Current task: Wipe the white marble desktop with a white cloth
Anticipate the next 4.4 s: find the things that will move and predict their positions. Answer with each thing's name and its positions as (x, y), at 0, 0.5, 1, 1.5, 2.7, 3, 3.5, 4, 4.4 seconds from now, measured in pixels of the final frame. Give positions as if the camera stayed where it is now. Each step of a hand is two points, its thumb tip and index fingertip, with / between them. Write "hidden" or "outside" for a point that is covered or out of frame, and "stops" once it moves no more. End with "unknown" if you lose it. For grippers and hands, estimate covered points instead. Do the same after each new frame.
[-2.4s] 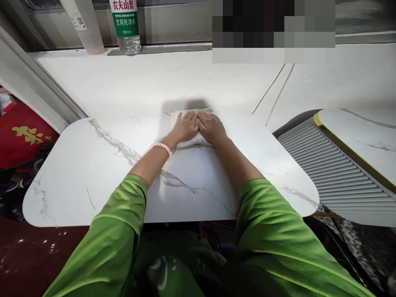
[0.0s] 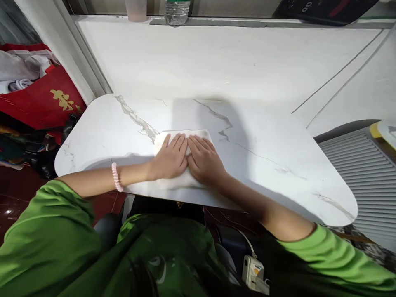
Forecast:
white cloth: (183, 159) (171, 110) (158, 150) (153, 137) (88, 169) (95, 144) (132, 109) (132, 143) (145, 166)
left hand: (186, 156)/(187, 140) (170, 107)/(174, 99) (160, 149)/(161, 133) (154, 135)/(155, 122) (86, 167)/(91, 148) (95, 142)/(100, 128) (131, 105)/(136, 97) (133, 141)/(135, 128) (146, 163)/(148, 145)
right hand: (190, 154)/(184, 139) (175, 105)/(172, 101) (162, 147)/(160, 133) (157, 132)/(154, 121) (86, 164)/(87, 146) (96, 137)/(98, 126) (134, 103)/(135, 97) (136, 139)/(134, 127) (148, 161)/(145, 144)

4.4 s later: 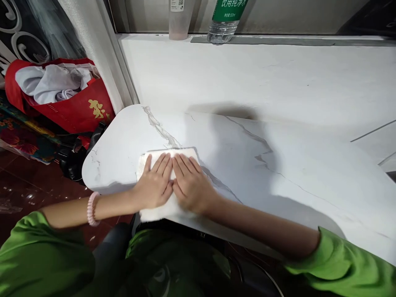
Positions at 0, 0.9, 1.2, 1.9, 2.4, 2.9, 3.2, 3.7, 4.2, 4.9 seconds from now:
white cloth: (170, 183) (193, 139) (204, 195) (216, 131) (223, 160) (240, 204) (247, 151) (251, 135) (278, 217) (264, 137)
left hand: (171, 181)/(174, 160) (194, 138)/(196, 126) (211, 192)/(211, 170) (218, 130)/(221, 118) (229, 157)/(231, 141) (248, 203)/(251, 179) (253, 146)/(254, 133) (257, 133)/(258, 121) (295, 221)/(294, 192) (273, 134)/(274, 122)
right hand: (174, 179)/(171, 159) (199, 136)/(194, 126) (212, 191)/(206, 168) (224, 129)/(218, 119) (233, 156)/(229, 141) (252, 202)/(245, 174) (257, 146)/(249, 132) (261, 133)/(254, 121) (297, 219)/(297, 187) (278, 135)/(269, 122)

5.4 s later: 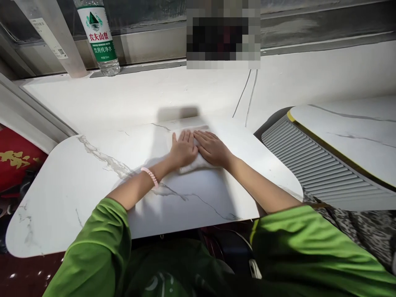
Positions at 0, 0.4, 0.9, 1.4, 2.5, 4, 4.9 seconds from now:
white cloth: (192, 151) (246, 189) (238, 155) (217, 129) (208, 177) (188, 201) (172, 138)
left hand: (195, 145)/(193, 134) (257, 188)/(247, 166) (244, 151)/(238, 137) (222, 123)/(218, 115) (215, 173)/(214, 156) (193, 199)/(192, 176) (173, 135)/(173, 126)
right hand: (198, 145)/(191, 135) (256, 186)/(246, 165) (245, 149)/(235, 137) (223, 123)/(216, 116) (219, 172)/(210, 154) (193, 197)/(188, 175) (177, 135)/(173, 126)

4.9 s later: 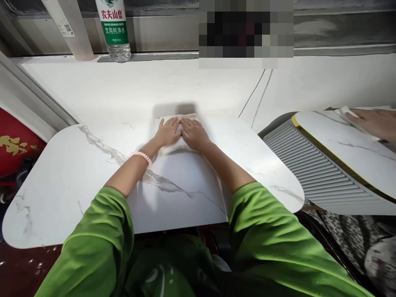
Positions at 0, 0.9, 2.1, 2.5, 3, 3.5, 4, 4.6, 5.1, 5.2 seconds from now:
white cloth: (178, 134) (160, 161) (146, 209) (135, 153) (129, 141) (123, 207) (109, 158) (102, 148) (65, 205) (59, 208)
left hand: (180, 131)/(179, 121) (159, 158)/(161, 144) (146, 206)/(148, 182) (132, 153)/(135, 141) (127, 140)/(131, 129) (121, 205)/(123, 182) (107, 157)/(110, 143) (99, 148)/(102, 136) (62, 205)/(67, 182) (54, 207)/(60, 183)
right hand: (184, 131)/(180, 121) (163, 158)/(160, 144) (147, 207)/(143, 182) (136, 153)/(133, 142) (131, 139)/(130, 128) (122, 207)/(119, 182) (109, 156)/(108, 142) (102, 146)/(101, 135) (62, 207)/(64, 182) (54, 210)/(57, 183)

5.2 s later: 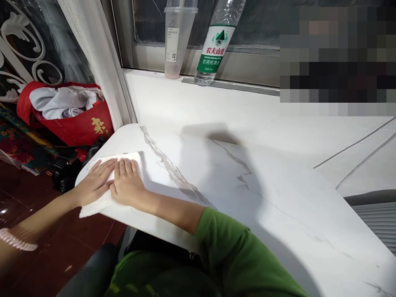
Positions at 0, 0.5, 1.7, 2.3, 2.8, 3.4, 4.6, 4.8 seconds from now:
white cloth: (114, 181) (122, 149) (133, 184) (138, 155) (151, 143) (160, 215) (192, 182) (200, 222)
left hand: (112, 179)/(120, 162) (122, 148)/(127, 138) (133, 181)/(133, 164) (138, 154)/(141, 144) (151, 140)/(154, 132) (161, 212)/(165, 188) (194, 182)/(195, 166) (206, 219)/(207, 195)
right hand: (111, 181)/(118, 161) (123, 147)/(125, 138) (135, 180)/(131, 163) (140, 153)/(139, 142) (154, 140)/(154, 131) (163, 213)/(159, 188) (197, 184)/(194, 167) (206, 219)/(200, 193)

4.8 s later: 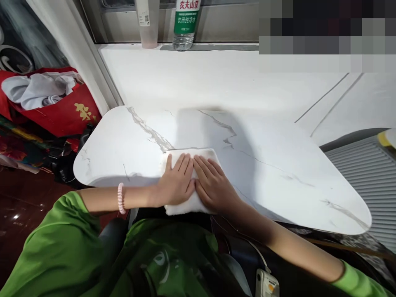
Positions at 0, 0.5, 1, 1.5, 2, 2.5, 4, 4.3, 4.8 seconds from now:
white cloth: (191, 181) (195, 131) (198, 127) (211, 186) (224, 139) (237, 148) (274, 130) (268, 142) (246, 184)
left hand: (194, 178)/(195, 159) (196, 129)/(198, 119) (200, 125)/(200, 115) (217, 183)/(217, 163) (234, 135)/(232, 124) (247, 144)/(246, 131) (288, 125)/(286, 116) (282, 137)/(281, 125) (257, 183)/(260, 165)
right hand: (195, 178)/(189, 158) (201, 129)/(196, 119) (203, 126)/(200, 116) (218, 184)/(212, 163) (236, 136)/(229, 124) (248, 145)/(243, 132) (290, 127)/(284, 117) (283, 139)/(279, 126) (263, 184)/(259, 162)

